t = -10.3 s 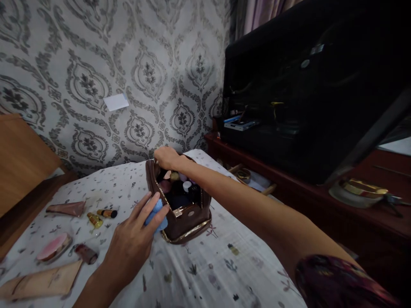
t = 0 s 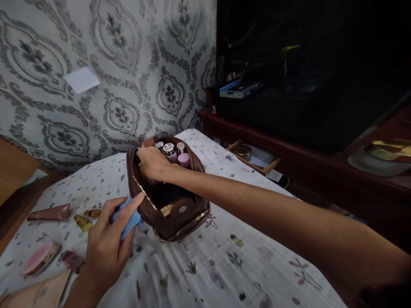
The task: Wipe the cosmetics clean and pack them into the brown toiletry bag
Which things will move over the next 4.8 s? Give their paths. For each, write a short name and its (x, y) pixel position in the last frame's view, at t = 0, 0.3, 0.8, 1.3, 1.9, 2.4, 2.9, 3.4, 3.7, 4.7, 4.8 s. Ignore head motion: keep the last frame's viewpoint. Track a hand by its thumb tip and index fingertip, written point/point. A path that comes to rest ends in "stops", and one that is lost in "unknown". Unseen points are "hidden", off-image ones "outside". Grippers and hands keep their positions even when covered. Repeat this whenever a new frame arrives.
blue cleaning cloth: (127, 217) (129, 216) (113, 229) (7, 273) (80, 235) (79, 241) (103, 243) (117, 260) (105, 273) (116, 258) (125, 256)
dark red lip gloss with metallic cap: (72, 260) (72, 260) (72, 260) (72, 260) (72, 260) (75, 266) (101, 276) (116, 290) (107, 298) (134, 253) (138, 255)
metallic rose-pink tube: (50, 214) (50, 214) (50, 214) (50, 214) (42, 219) (45, 235) stops
left hand: (129, 217)/(143, 193) (129, 218)/(142, 193) (106, 234)/(110, 208) outside (87, 212)/(85, 209) (71, 248)/(69, 250) (92, 257)/(93, 257) (108, 269)/(115, 266) (94, 268)/(108, 270) (122, 254)/(128, 239) (130, 254)/(134, 242)
right hand: (144, 166)/(139, 163) (145, 164)/(139, 164) (129, 185)/(130, 198) (113, 293)/(107, 297) (114, 288)/(109, 298) (115, 292)/(107, 299) (112, 296)/(108, 282) (117, 301)/(115, 288) (113, 307)/(110, 296) (136, 277)/(130, 232) (137, 275)/(131, 231)

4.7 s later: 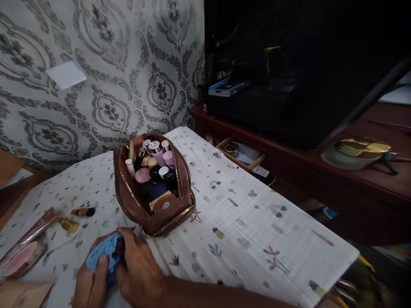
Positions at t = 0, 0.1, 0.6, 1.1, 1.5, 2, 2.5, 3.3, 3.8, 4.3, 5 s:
blue cleaning cloth: (104, 255) (113, 252) (112, 256) (105, 261) (105, 261) (105, 261) (105, 261) (105, 256) (108, 271) (102, 267) (102, 267)
dark red lip gloss with metallic cap: (119, 249) (124, 249) (121, 246) (105, 263) (92, 284) (88, 303) (95, 285) (107, 256) (98, 268) outside (124, 192)
round pink compact: (22, 259) (22, 259) (22, 259) (22, 259) (32, 255) (45, 250) (87, 238) (92, 238) stops
left hand: (107, 250)/(115, 236) (115, 250)/(121, 238) (111, 252)/(117, 233) (71, 247)/(88, 232) unknown
right hand: (121, 271)/(116, 229) (122, 269)/(118, 228) (117, 264)/(119, 221) (115, 263)/(109, 249) (103, 288)/(90, 264) (99, 303)/(84, 285) (109, 279)/(91, 265) (114, 261)/(113, 241) (100, 276)/(99, 245) (55, 298)/(62, 236) (135, 211)/(142, 177)

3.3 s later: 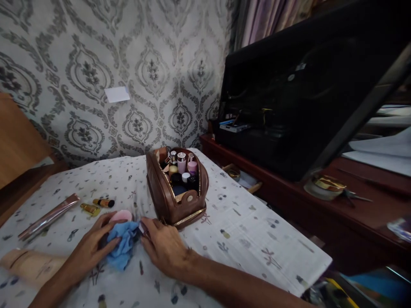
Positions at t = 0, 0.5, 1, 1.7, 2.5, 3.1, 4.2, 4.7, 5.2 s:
blue cleaning cloth: (123, 242) (129, 251) (127, 245) stops
dark red lip gloss with metallic cap: (143, 229) (138, 235) (152, 206) (189, 171) hidden hidden hidden hidden hidden
left hand: (116, 236)/(124, 219) (125, 238)/(134, 218) (144, 181)/(150, 172) (164, 160)/(169, 161) (156, 157)/(162, 154) (157, 157)/(161, 152) (158, 157)/(163, 153) stops
right hand: (142, 239)/(140, 224) (134, 245)/(132, 223) (149, 222)/(148, 191) (188, 187)/(190, 169) (162, 166)/(165, 159) (171, 172)/(167, 174) unknown

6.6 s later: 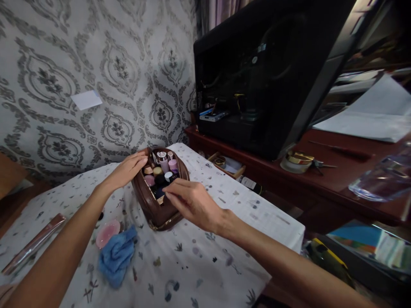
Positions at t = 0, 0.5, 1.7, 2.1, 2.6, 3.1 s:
blue cleaning cloth: (118, 255) (118, 255) (108, 231) (95, 233) (112, 235) (94, 242)
round pink compact: (108, 234) (108, 234) (116, 231) (108, 240) (119, 234) (105, 238)
left hand: (147, 158)/(150, 159) (130, 164)/(134, 159) (111, 231)/(111, 220) (99, 228)/(100, 234) (111, 243)/(119, 230) (78, 236)/(96, 225)
right hand: (168, 194)/(163, 197) (158, 229)/(156, 233) (110, 252)/(113, 217) (108, 258)/(112, 222) (112, 250)/(115, 234) (99, 240)/(111, 229)

